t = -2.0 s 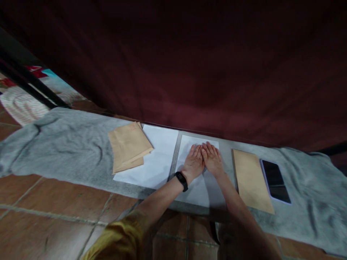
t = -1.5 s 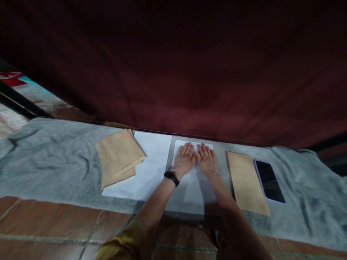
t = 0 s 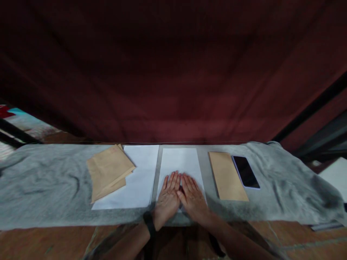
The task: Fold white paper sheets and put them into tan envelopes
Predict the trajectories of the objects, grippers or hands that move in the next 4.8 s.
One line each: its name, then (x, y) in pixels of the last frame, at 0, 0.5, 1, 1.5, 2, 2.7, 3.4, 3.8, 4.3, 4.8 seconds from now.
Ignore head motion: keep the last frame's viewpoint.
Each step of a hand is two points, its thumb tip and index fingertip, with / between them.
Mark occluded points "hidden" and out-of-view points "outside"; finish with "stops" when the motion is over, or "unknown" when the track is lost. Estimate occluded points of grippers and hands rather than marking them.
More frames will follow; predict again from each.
white paper sheet: (181, 177) (180, 178) (181, 177) (180, 177) (181, 177) (181, 176) (183, 175) (182, 178) (184, 167) (182, 166)
left hand: (177, 189)/(181, 175) (174, 196)/(170, 180) (184, 205)/(187, 186) (179, 182)/(177, 169) (178, 214)/(184, 188) (173, 206)/(184, 198) (166, 193)/(171, 179) (164, 189)/(166, 190) (166, 170)/(162, 177) (165, 168)/(163, 173)
right hand: (182, 191)/(183, 175) (193, 189)/(198, 175) (191, 188)/(191, 175) (192, 181)/(191, 170) (211, 197)/(196, 181) (214, 198)/(197, 183) (206, 187)/(195, 181) (204, 193)/(198, 195) (202, 174)/(202, 181) (201, 169)/(201, 172)

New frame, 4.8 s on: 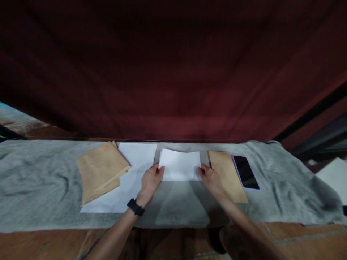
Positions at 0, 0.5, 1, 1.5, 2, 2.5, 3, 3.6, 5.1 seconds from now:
left hand: (162, 168)/(160, 173) (162, 167)/(159, 167) (161, 167)/(160, 163) (177, 174)/(180, 161) (170, 170)/(165, 159) (178, 169)/(180, 157) (174, 164)/(171, 154) (166, 167)/(163, 158) (166, 170)/(160, 152)
right hand: (200, 169)/(200, 172) (198, 168)/(201, 168) (200, 169)/(200, 162) (178, 171)/(179, 161) (191, 168)/(195, 159) (179, 163)/(178, 156) (180, 163)/(184, 154) (187, 167)/(195, 157) (204, 165)/(203, 156)

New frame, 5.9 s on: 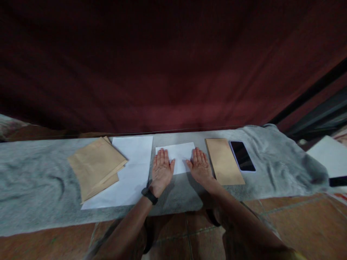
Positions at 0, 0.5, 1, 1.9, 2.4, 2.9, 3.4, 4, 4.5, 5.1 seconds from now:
left hand: (172, 161)/(166, 151) (180, 162)/(179, 152) (180, 162)/(179, 152) (178, 160)/(178, 150) (179, 160)/(179, 150) (179, 160)/(179, 150) (176, 159)/(177, 149) (178, 164)/(174, 153) (181, 167)/(178, 155) (174, 158)/(174, 148)

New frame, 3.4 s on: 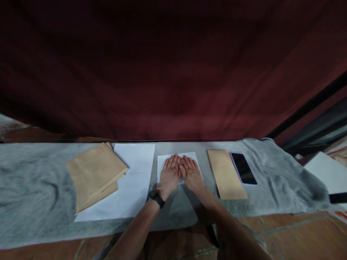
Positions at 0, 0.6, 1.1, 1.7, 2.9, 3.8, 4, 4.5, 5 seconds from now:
left hand: (178, 168)/(179, 159) (180, 174)/(176, 162) (183, 177)/(180, 165) (176, 167)/(176, 157) (175, 175)/(174, 163) (180, 170)/(180, 159) (178, 169)/(179, 158) (180, 169)/(179, 159) (181, 170)/(180, 161)
right hand: (182, 167)/(180, 160) (199, 163)/(198, 159) (201, 166)/(201, 159) (180, 167)/(180, 158) (181, 177)/(182, 164) (180, 168)/(179, 159) (179, 168)/(178, 159) (183, 167)/(182, 157) (187, 170)/(190, 158)

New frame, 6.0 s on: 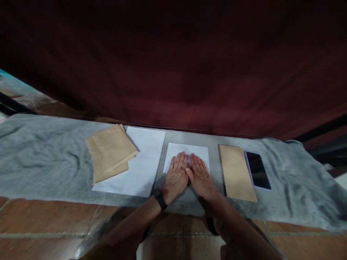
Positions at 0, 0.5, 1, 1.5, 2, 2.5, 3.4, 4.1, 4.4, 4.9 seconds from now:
left hand: (186, 170)/(188, 156) (180, 166)/(176, 153) (189, 161)/(191, 149) (187, 159)/(188, 148) (189, 162)/(186, 150) (181, 164)/(176, 152) (179, 172)/(174, 158) (187, 159)/(188, 148) (183, 155)/(181, 145) (177, 149)/(179, 143)
right hand: (187, 170)/(189, 156) (196, 169)/(203, 157) (190, 158)/(191, 150) (190, 158)/(191, 148) (195, 161)/(202, 150) (199, 164)/(208, 152) (198, 175)/(207, 161) (189, 156)/(190, 148) (192, 156)/(195, 146) (201, 152)/(200, 145)

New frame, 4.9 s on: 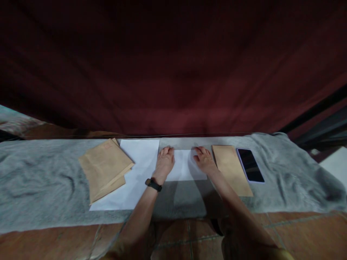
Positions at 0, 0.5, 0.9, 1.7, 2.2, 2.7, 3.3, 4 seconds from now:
left hand: (172, 157)/(173, 150) (174, 158)/(173, 152) (173, 159)/(175, 156) (171, 171)/(173, 175) (175, 183)/(176, 184) (186, 178)/(186, 165) (184, 177)/(185, 165) (179, 174)/(177, 162)
right hand: (196, 156)/(194, 149) (195, 157)/(194, 150) (195, 158)/(195, 154) (200, 167)/(195, 169) (199, 181)/(195, 180) (184, 178)/(184, 163) (187, 177)/(187, 163) (188, 175)/(192, 161)

